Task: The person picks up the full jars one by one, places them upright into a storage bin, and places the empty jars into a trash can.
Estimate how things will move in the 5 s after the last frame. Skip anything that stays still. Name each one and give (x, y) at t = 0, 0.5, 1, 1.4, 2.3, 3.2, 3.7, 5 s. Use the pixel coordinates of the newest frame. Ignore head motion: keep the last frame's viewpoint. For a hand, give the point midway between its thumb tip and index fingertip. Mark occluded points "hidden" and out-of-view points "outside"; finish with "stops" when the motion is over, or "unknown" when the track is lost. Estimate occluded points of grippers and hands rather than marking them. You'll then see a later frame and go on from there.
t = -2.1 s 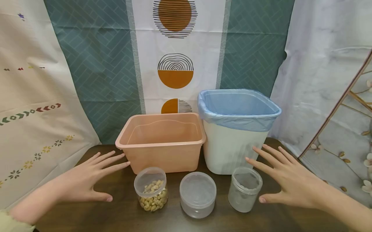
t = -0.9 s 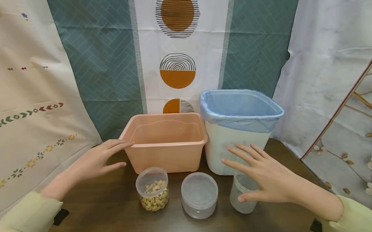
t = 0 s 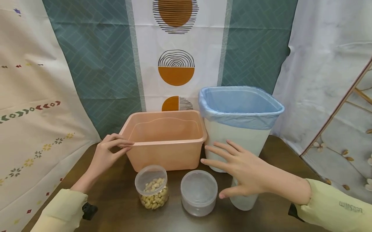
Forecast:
clear jar of nuts: (152, 188) (152, 188) (152, 188) (152, 188) (152, 190) (152, 155) (159, 125) (170, 129)
right hand: (208, 179) (183, 177) (157, 179) (144, 181) (147, 186) (148, 147) (154, 116) (167, 127)

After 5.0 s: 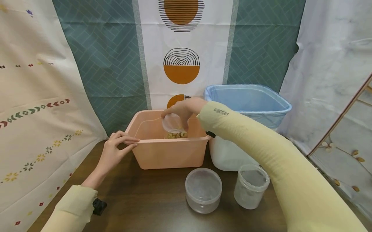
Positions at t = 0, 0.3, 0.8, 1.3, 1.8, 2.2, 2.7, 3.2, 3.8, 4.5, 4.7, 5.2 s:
clear jar of nuts: (175, 127) (176, 128) (177, 130) (184, 137) stops
right hand: (172, 125) (173, 127) (174, 128) (175, 127) (173, 123) (172, 118) (173, 102) (186, 83) (217, 83) (255, 90) (262, 94) (268, 106)

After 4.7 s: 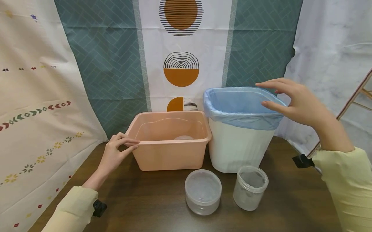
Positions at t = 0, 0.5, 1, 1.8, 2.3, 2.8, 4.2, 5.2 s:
left hand: (135, 145) (135, 145) (136, 145) (136, 145) (135, 145) (135, 145) (188, 165) (205, 188)
right hand: (259, 96) (265, 108) (265, 117) stops

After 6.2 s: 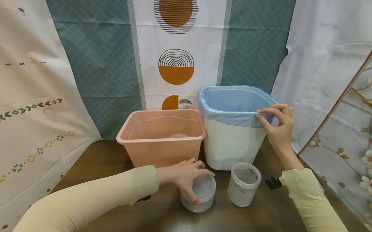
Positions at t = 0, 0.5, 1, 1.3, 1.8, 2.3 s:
wide empty clear jar: (198, 191) (195, 181) (194, 159) (194, 146) (192, 127) hidden
left hand: (205, 190) (202, 179) (202, 158) (203, 143) (202, 121) unknown

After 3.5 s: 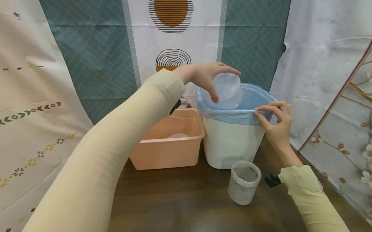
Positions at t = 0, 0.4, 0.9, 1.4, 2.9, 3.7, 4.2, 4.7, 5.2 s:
left hand: (228, 88) (229, 92) (230, 96) (230, 96) (224, 93) (236, 132) (236, 157) (242, 165) (248, 171)

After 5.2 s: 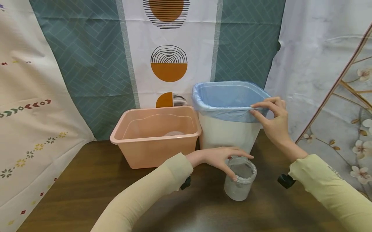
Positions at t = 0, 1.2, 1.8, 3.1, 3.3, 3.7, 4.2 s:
tall empty clear jar: (239, 179) (226, 179) (212, 174) (207, 139) (206, 136) (208, 121) hidden
left hand: (244, 169) (233, 170) (219, 166) (214, 128) (214, 123) (214, 106) unknown

